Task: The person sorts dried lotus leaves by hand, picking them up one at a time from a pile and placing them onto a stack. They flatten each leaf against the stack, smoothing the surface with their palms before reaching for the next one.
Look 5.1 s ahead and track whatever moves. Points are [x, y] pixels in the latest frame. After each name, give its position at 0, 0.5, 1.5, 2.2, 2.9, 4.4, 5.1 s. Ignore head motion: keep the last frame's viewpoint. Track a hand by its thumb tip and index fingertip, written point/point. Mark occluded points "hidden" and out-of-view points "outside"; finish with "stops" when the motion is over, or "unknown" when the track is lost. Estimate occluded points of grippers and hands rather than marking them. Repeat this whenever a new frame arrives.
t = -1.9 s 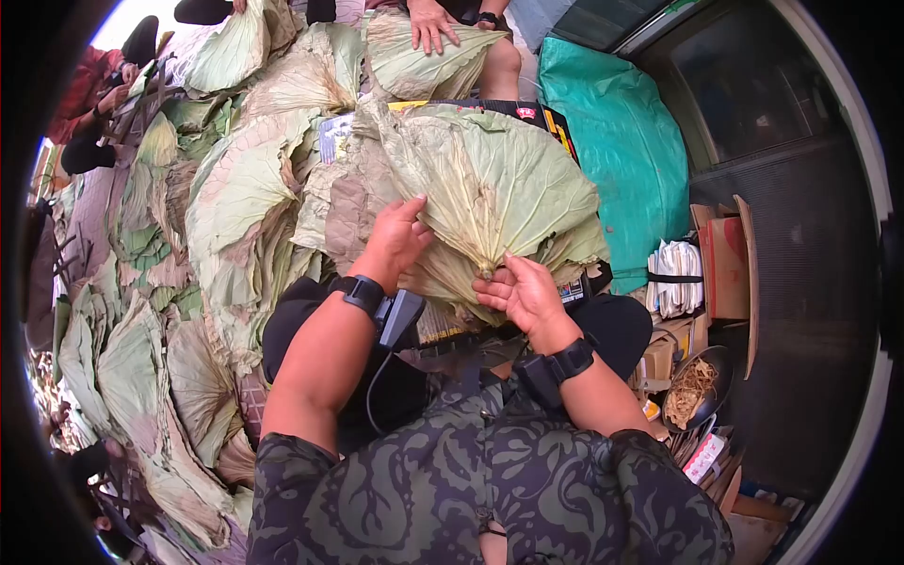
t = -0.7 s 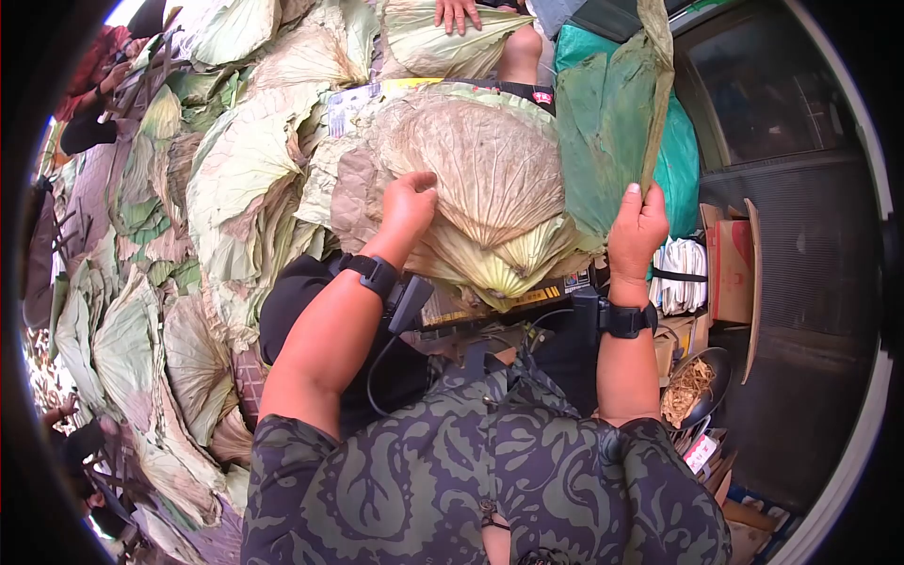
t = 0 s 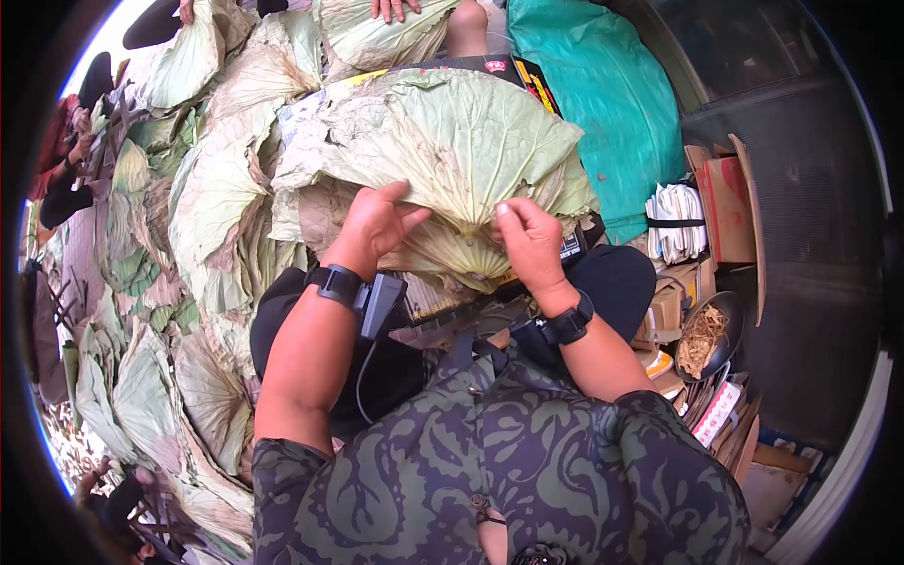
large pale green lotus leaf: [445, 148] [446, 139] [420, 148] [323, 170] stops
pale green lotus leaf with holes: [384, 31] [384, 31] [384, 31] [384, 31] [369, 34] [454, 138] [464, 141]
left hand: [406, 181]/[413, 177] [402, 178]/[415, 175] [438, 228]/[444, 199] [442, 227]/[446, 195] [436, 223]/[435, 195] [458, 213]/[450, 190] [450, 210]/[444, 191]
right hand: [499, 211]/[496, 210] [559, 155]/[557, 164] [438, 125]/[426, 119] [458, 77]/[461, 58] [428, 33]/[427, 28] [512, 185]/[516, 168] [469, 211]/[481, 178]

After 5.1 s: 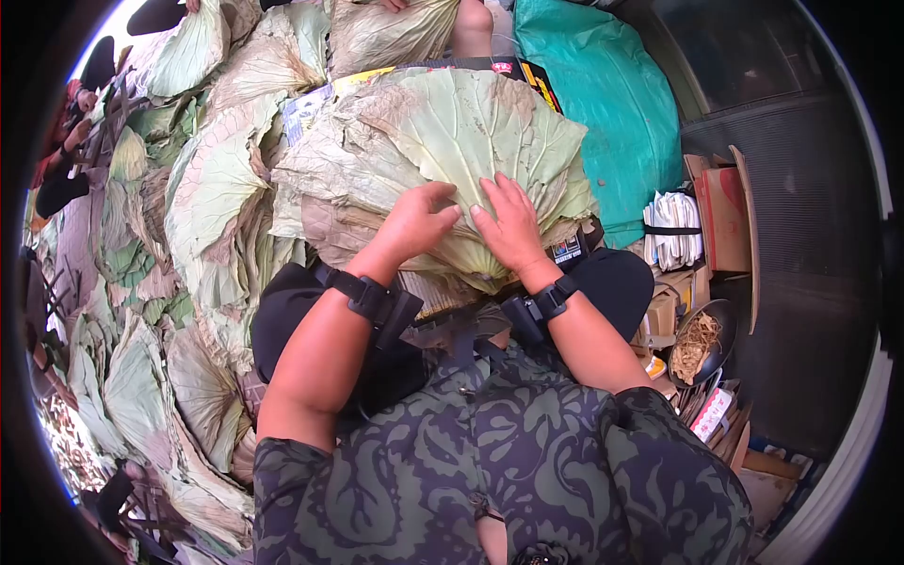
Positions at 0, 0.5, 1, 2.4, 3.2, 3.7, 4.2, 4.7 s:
grey-brown lotus leaf: [393, 35] [393, 35] [394, 24] [467, 142] [465, 142] [451, 144] stops
left hand: [456, 210]/[450, 190] [446, 201]/[442, 183] [431, 183]/[426, 168] [431, 191]/[426, 182] [427, 193]/[421, 181] [446, 229]/[448, 201] [442, 207]/[443, 181] [449, 222]/[450, 194]
right hand: [475, 211]/[488, 179] [517, 207]/[528, 185] [396, 52]/[422, 27] [513, 210]/[508, 218] [470, 236]/[479, 193] [469, 239]/[479, 192] [472, 251]/[479, 198] [472, 257]/[478, 204]

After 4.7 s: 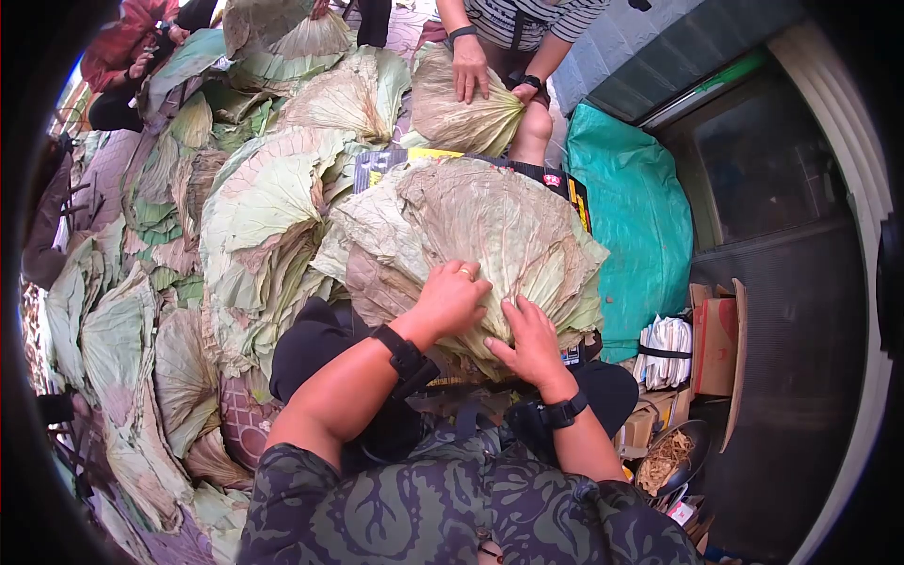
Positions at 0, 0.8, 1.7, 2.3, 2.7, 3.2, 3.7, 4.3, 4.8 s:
brown lotus leaf with pale veins: [459, 106] [495, 126] [504, 228] [501, 245] stops
left hand: [479, 310]/[485, 286] [472, 311]/[475, 292] [463, 258]/[459, 255] [463, 275]/[455, 260] [446, 238]/[433, 227] [448, 234]/[428, 197] [468, 296]/[469, 261] stops
right hand: [489, 345]/[506, 301] [510, 135]/[551, 103] [531, 289]/[524, 284] [559, 292]/[586, 279] [469, 330]/[484, 288] [471, 327]/[485, 290] [513, 305]/[526, 280] unknown

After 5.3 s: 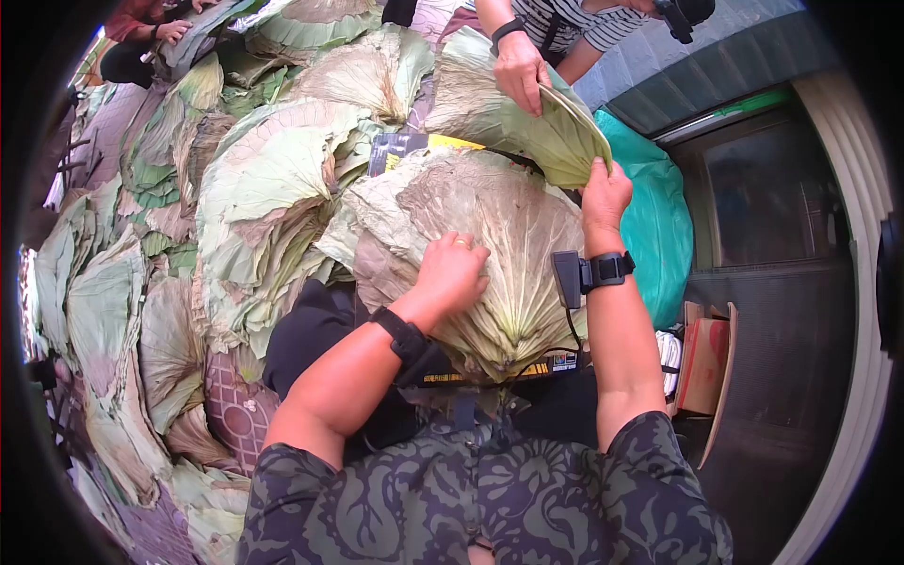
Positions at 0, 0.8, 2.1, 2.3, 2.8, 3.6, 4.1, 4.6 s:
green lotus leaf with brown patch: [558, 134] [533, 239] [518, 245] [511, 239] stops
left hand: [481, 282]/[481, 252] [471, 241]/[455, 194] [442, 235]/[423, 201] [476, 261]/[476, 219] [479, 304]/[484, 268] [482, 304]/[486, 275] stops
right hand: [595, 155]/[588, 158] [562, 301]/[548, 296] unknown

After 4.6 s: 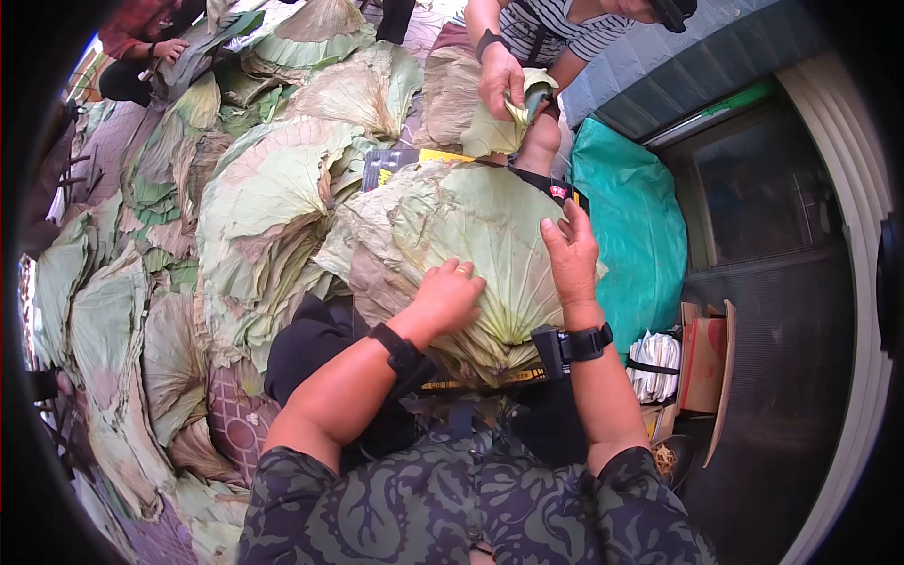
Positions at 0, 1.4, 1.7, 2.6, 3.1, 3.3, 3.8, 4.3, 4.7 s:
green lotus leaf with tan centre: [501, 120] [513, 249] [517, 251] [504, 255] [506, 259] [414, 230] stops
small brown lotus leaf: hidden [554, 150] [554, 150] [554, 150] [554, 150] [554, 150] [554, 150] [537, 143] [582, 176]
left hand: [473, 309]/[475, 285] [465, 243]/[424, 210] [477, 263]/[471, 244] [452, 283]/[440, 263] [465, 293]/[462, 284] [471, 297]/[476, 277] [466, 302]/[470, 281] [465, 299]/[465, 278] [471, 294]/[470, 275]
right hand: [544, 221]/[564, 202] [555, 289]/[537, 300] [570, 288]/[564, 294] [552, 323]/[552, 324] [547, 314]/[564, 299] [513, 323]/[527, 301] [544, 262]/[568, 240] [529, 158]/[542, 154] [616, 209]/[615, 205]

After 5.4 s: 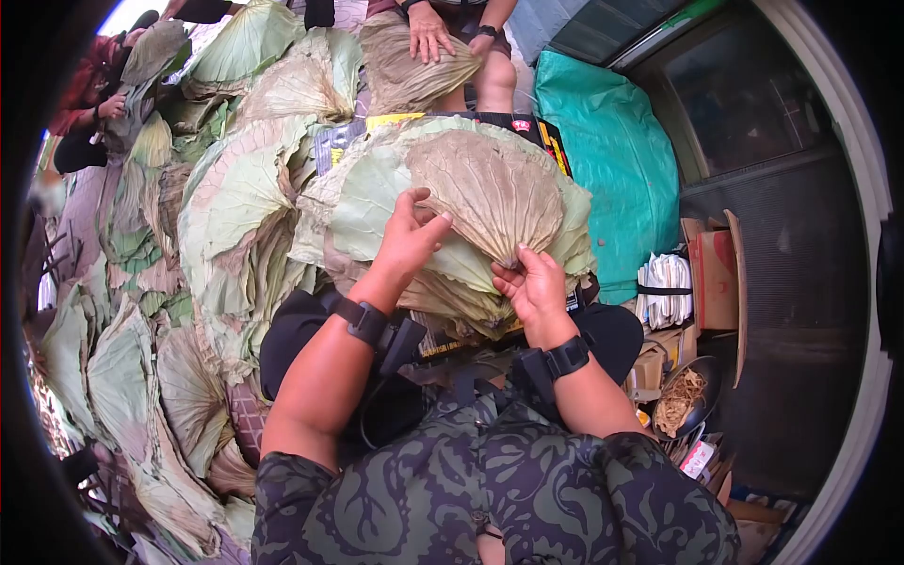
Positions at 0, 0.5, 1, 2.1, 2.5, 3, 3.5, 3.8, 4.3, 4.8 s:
small brown lotus leaf: [487, 191] [490, 196] [517, 205] [543, 207] [543, 207] [543, 207] [543, 207] hidden hidden hidden
large brown lotus leaf: [412, 68] [412, 68] [412, 68] [412, 68] [412, 68] [416, 84] [471, 99] [470, 196] [493, 203] [516, 211]
left hand: [449, 212]/[427, 191] [448, 224]/[445, 216] [428, 253]/[426, 234] [481, 286]/[479, 258] [519, 93]/[459, 92] [451, 52]/[456, 52] [532, 241]/[549, 205] [513, 305]/[527, 267] [511, 323]/[523, 276] [527, 317]/[513, 271]
right hand: [523, 242]/[519, 250] [521, 250]/[530, 234] [487, 264]/[497, 238] [541, 247]/[535, 232] [539, 247]/[534, 229] [554, 239]/[552, 221] [563, 239]/[547, 219] [570, 236]/[560, 208] [561, 234]/[556, 222] [525, 281]/[521, 251]

